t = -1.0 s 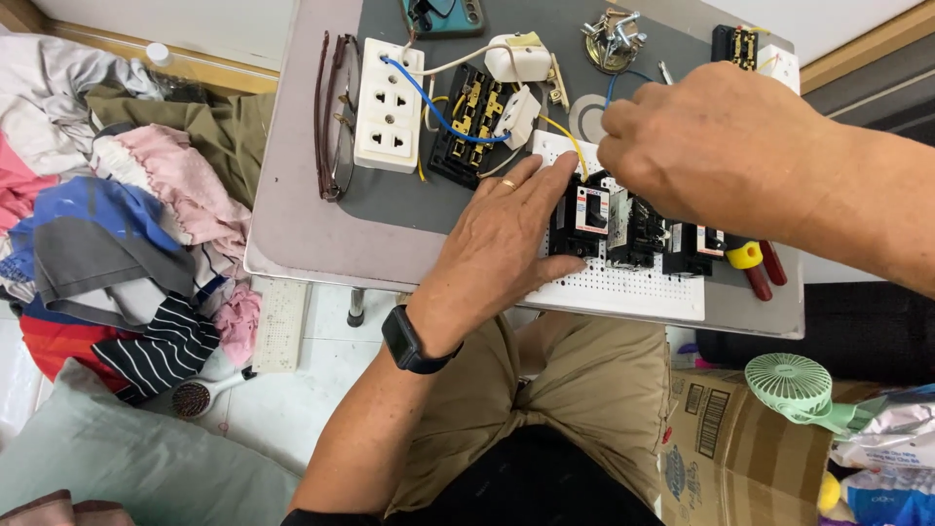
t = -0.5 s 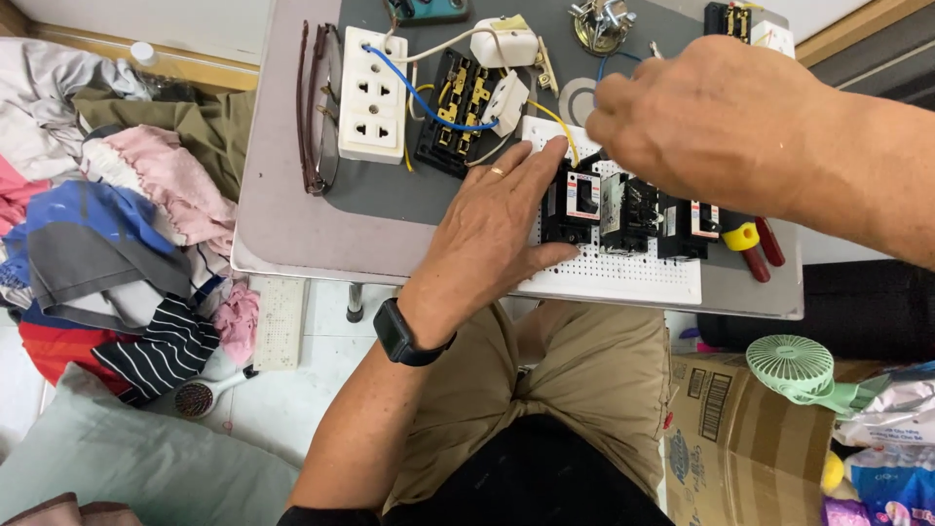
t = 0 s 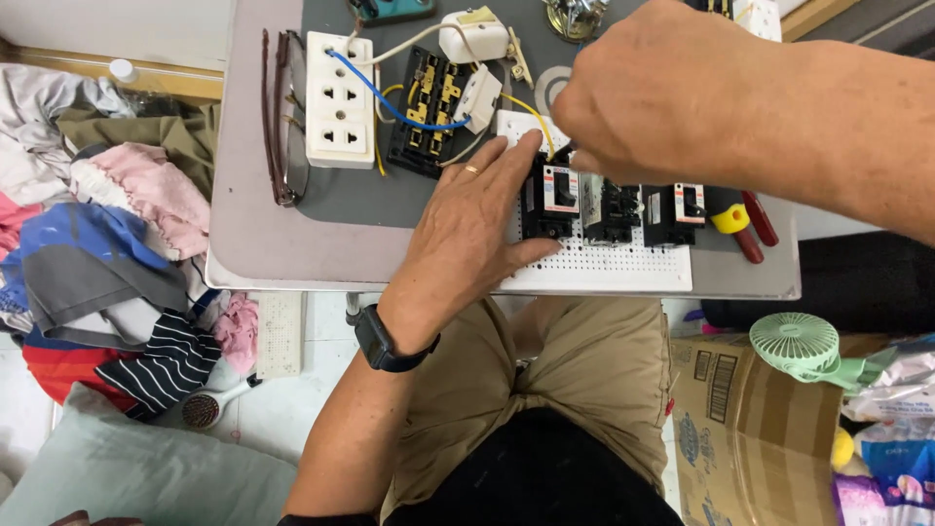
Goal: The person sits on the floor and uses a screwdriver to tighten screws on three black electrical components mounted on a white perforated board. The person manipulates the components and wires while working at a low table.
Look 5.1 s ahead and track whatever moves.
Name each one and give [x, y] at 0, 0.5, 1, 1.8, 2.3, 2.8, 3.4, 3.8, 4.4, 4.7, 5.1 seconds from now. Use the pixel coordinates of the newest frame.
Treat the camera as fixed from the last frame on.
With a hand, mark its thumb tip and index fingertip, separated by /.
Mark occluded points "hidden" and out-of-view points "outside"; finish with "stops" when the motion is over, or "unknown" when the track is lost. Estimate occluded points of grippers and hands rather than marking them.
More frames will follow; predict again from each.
small black-handled screwdriver: [565, 150] [566, 153] [563, 154] hidden hidden [564, 148] [620, 187] [606, 202] [586, 225] [576, 236] [577, 236]
right hand: [588, 130]/[614, 116] [578, 143]/[629, 115] [573, 135]/[614, 109] [594, 131]/[604, 146] [602, 135]/[613, 157] [611, 116]/[632, 126] [626, 187]/[697, 177] [613, 228]/[650, 222] [628, 224]/[635, 237] [603, 230]/[632, 217] [593, 217]/[636, 201]

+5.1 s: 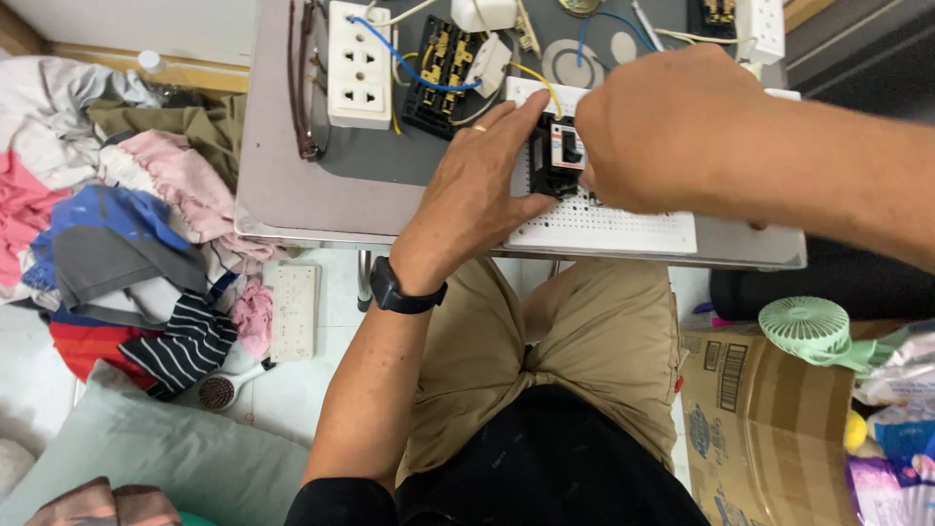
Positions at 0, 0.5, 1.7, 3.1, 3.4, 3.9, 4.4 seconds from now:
left hand: [547, 204]/[543, 93] [553, 206]/[546, 92] [551, 203]/[540, 91] [553, 202]/[547, 89] [552, 204]/[547, 90] [566, 204]/[568, 110] [584, 185]/[586, 164]
right hand: [594, 166]/[635, 153] [585, 166]/[647, 146] [586, 167]/[635, 179] [631, 156]/[637, 175] [610, 150]/[602, 152] [611, 139]/[606, 142] [650, 149]/[640, 161]

